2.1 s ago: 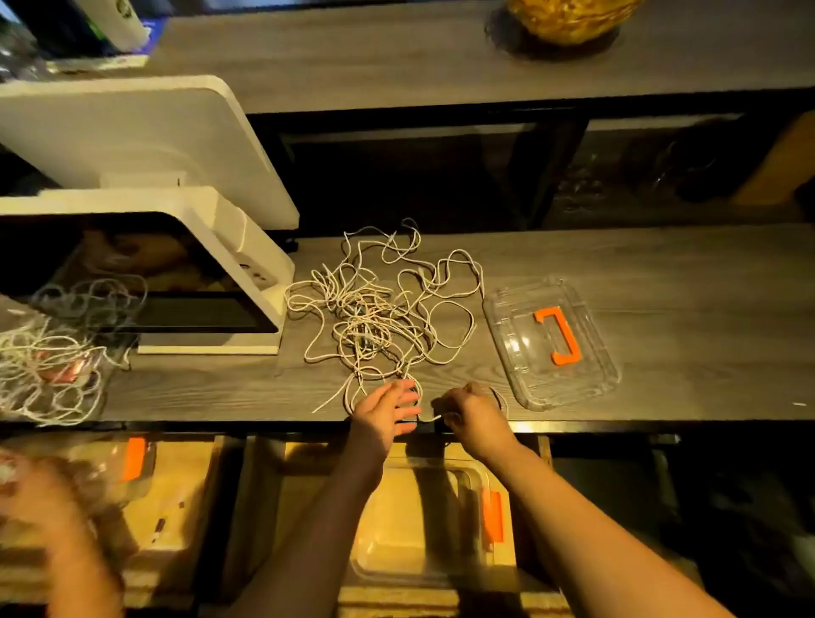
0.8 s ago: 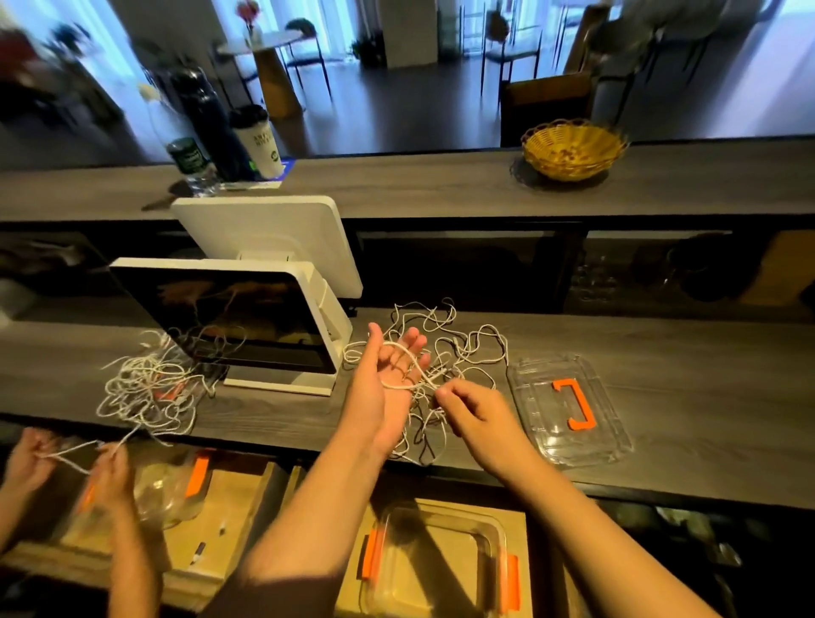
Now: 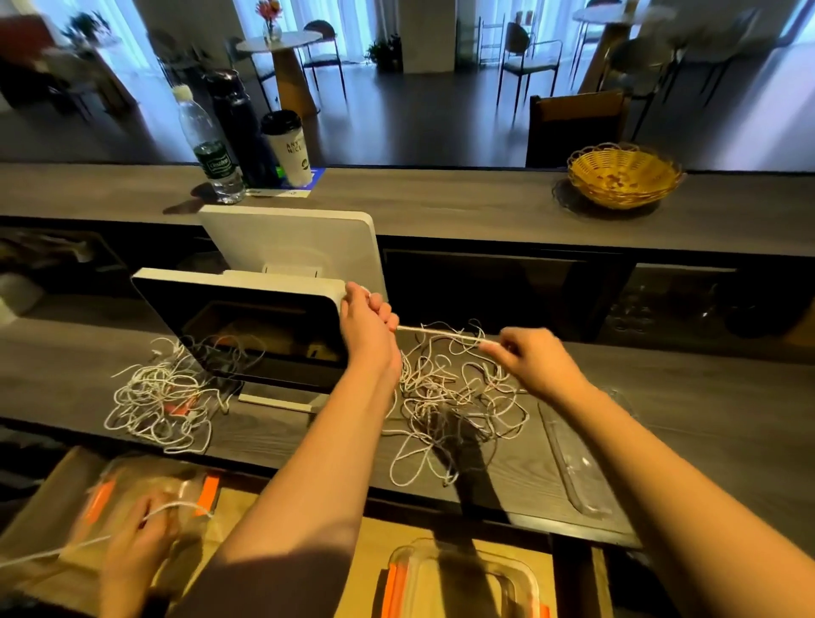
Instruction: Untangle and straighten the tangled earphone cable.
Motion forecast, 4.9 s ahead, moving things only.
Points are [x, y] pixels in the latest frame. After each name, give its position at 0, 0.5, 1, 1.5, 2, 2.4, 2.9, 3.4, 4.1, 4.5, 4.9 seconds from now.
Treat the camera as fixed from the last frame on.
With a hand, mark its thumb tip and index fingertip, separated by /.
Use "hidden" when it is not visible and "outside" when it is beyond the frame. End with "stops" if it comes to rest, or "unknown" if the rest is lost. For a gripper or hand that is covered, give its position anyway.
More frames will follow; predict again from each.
white earphone cable: [430, 333] [431, 290] [458, 304] [446, 367] [479, 343] [447, 314] [458, 341] [431, 319] [439, 322] [465, 316] [446, 314]
left hand: [353, 283]/[369, 299] [391, 234]/[412, 248] [470, 309]/[493, 323] [413, 282]/[439, 286] [501, 340]/[493, 372] [409, 278]/[442, 264] [462, 275]/[483, 311] [438, 280]/[465, 292] [404, 265]/[430, 263] [471, 274]/[489, 327] [447, 275]/[469, 283]
right hand: [480, 345]/[503, 361] [479, 263]/[477, 274] [508, 267]/[518, 279] [464, 394]/[469, 404] [488, 330]/[512, 335] [483, 343]/[481, 364] [464, 327]/[459, 315] [481, 298]/[489, 316] [458, 356]/[452, 359] [464, 310]/[483, 299] [475, 280]/[488, 297]

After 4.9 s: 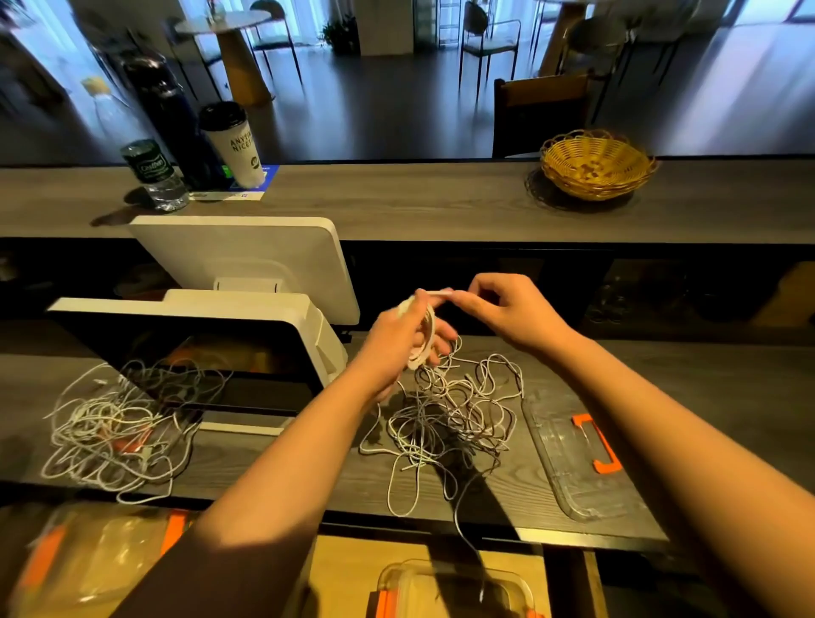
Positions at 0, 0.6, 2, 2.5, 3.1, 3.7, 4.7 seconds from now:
white earphone cable: [423, 334] [419, 343] [561, 490] [564, 555] [578, 595] outside outside
left hand: [421, 292]/[446, 297] [381, 259]/[415, 261] [561, 432]/[583, 507] [632, 519]/[663, 510] [573, 530]/[623, 557] [549, 552]/outside [488, 523]/[462, 612]
right hand: [453, 295]/[468, 311] [456, 384]/[471, 401] [567, 548]/[551, 529] [609, 541]/[591, 555] outside outside outside/[486, 604]

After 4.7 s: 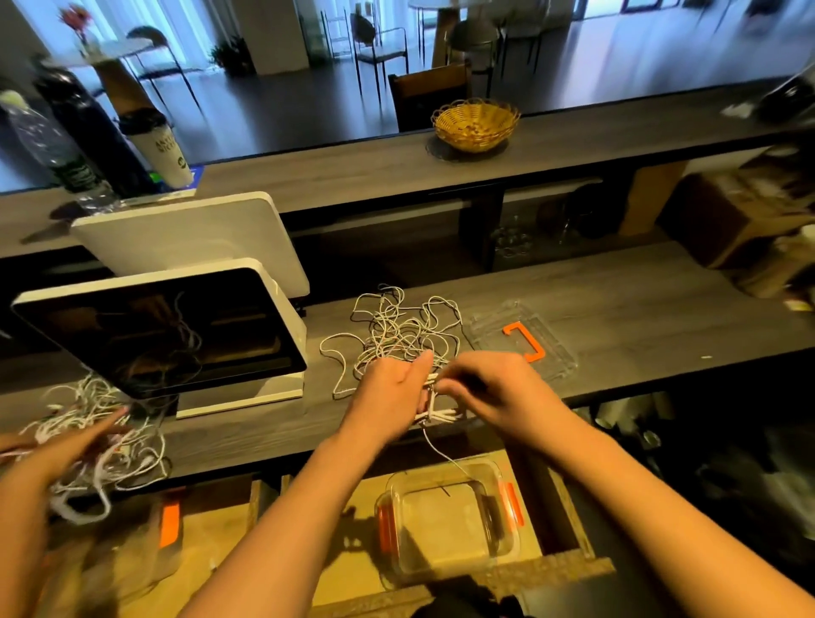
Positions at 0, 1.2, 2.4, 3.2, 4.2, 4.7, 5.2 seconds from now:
white earphone cable: [434, 401] [434, 397] [458, 395] [466, 397] [469, 355] [486, 358] [495, 349]
left hand: [430, 348]/[424, 406] [443, 360]/[413, 404] [450, 391]/[454, 383] [449, 391]/[447, 374] [475, 362]/[458, 329] [512, 346]/[491, 335] [516, 345]/[513, 330]
right hand: [437, 388]/[435, 383] [429, 416]/[423, 404] [455, 363]/[457, 359] [459, 376]/[449, 380] [484, 352]/[471, 348] [514, 347]/[493, 352] [526, 339]/[511, 345]

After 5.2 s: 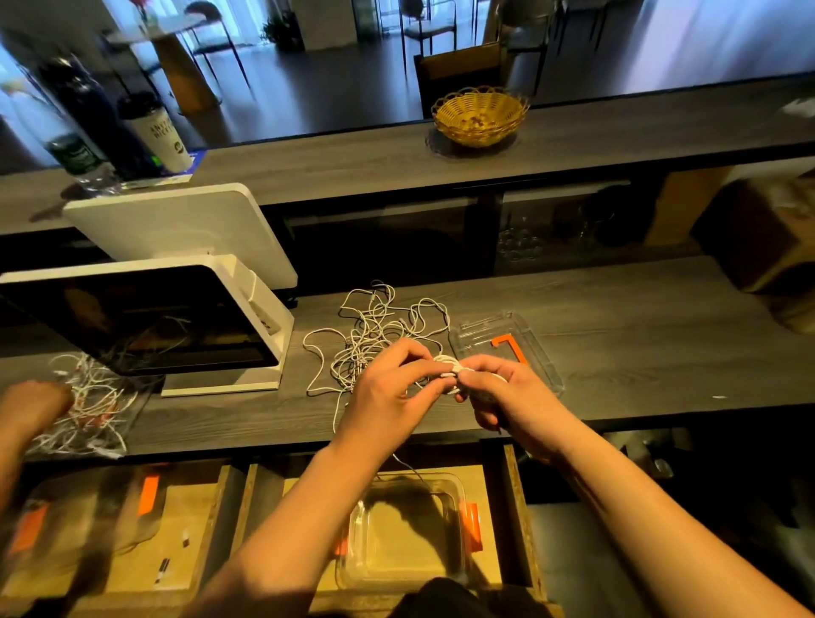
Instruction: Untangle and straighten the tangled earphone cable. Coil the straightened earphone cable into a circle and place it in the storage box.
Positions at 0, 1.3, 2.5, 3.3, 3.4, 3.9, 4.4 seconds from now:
white earphone cable: [452, 371] [400, 446] [384, 511] stops
white earphone cable: hidden hidden [388, 388] [369, 313] [364, 307] [357, 342] [357, 332]
left hand: [448, 379]/[448, 361] [372, 445]/[371, 441] [387, 415]/[385, 410] [366, 288]/[366, 303] [344, 281]/[347, 295] [317, 274]/[352, 274] [362, 289]/[381, 341]
right hand: [459, 373]/[446, 377] [396, 449]/[395, 441] [396, 371]/[393, 376] [382, 305]/[378, 327] [380, 313]/[376, 339] [359, 357]/[383, 381] [354, 336]/[347, 326]

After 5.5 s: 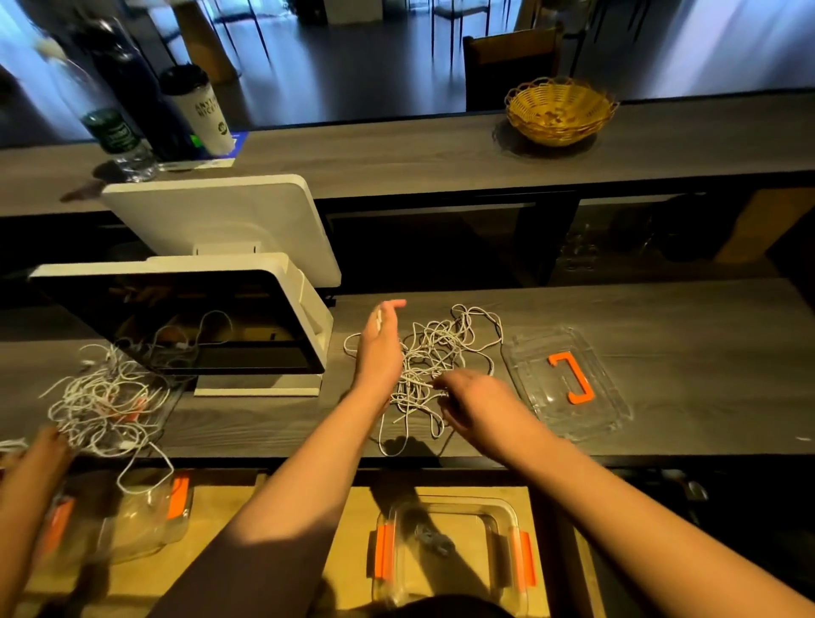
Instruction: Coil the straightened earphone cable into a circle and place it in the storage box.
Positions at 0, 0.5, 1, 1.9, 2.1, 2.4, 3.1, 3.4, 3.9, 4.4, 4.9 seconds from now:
white earphone cable: [414, 363] [422, 346] [419, 338] [442, 341] [410, 327] [401, 348] [395, 307] [378, 302] [408, 308] [405, 297] [355, 262]
left hand: [383, 300]/[407, 301] [435, 308]/[455, 363] [409, 314]/[433, 318] [459, 344]/[474, 355] [390, 291]/[417, 286] [381, 293]/[400, 292] [403, 279]/[432, 290] [374, 262]/[409, 269] [424, 338]/[438, 354] [400, 251]/[422, 278] [330, 193]/[370, 232]
right hand: [437, 399]/[430, 379] [443, 324]/[452, 316] [463, 340]/[475, 358] [453, 330]/[484, 335] [454, 346]/[455, 361] [420, 363]/[407, 353] [433, 298]/[445, 304] [456, 298]/[462, 311] [469, 222]/[468, 227] [434, 331]/[442, 339] [449, 335]/[451, 338]

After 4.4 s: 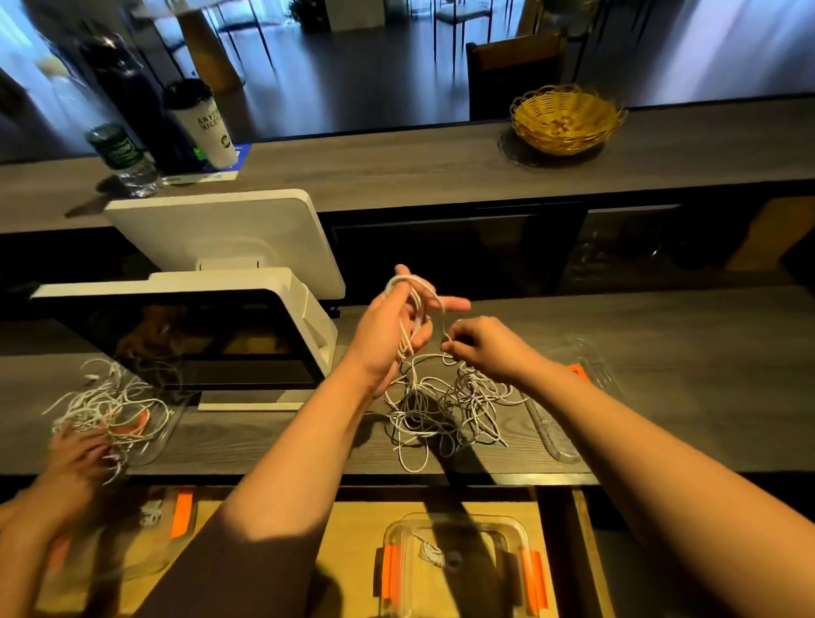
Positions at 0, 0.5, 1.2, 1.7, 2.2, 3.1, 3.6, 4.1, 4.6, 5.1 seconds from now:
white earphone cable: [411, 316] [360, 281] [386, 299] [406, 339] [379, 330] [439, 328] [405, 303] [416, 320] [436, 337] [420, 370]
left hand: [407, 271]/[430, 299] [334, 215]/[376, 256] [385, 255]/[413, 293] [419, 304]/[447, 302] [335, 277]/[373, 259] [443, 284]/[471, 274] [394, 251]/[443, 242] [402, 267]/[446, 271] [412, 287]/[453, 284] [410, 298]/[438, 306]
right hand: [442, 348]/[450, 356] [457, 351]/[459, 355] [434, 294]/[417, 299] [455, 298]/[456, 318] [433, 377]/[432, 394] [470, 343]/[471, 352] [498, 331]/[497, 359] [521, 379]/[479, 336] [442, 375]/[429, 381] [440, 418]/[449, 425]

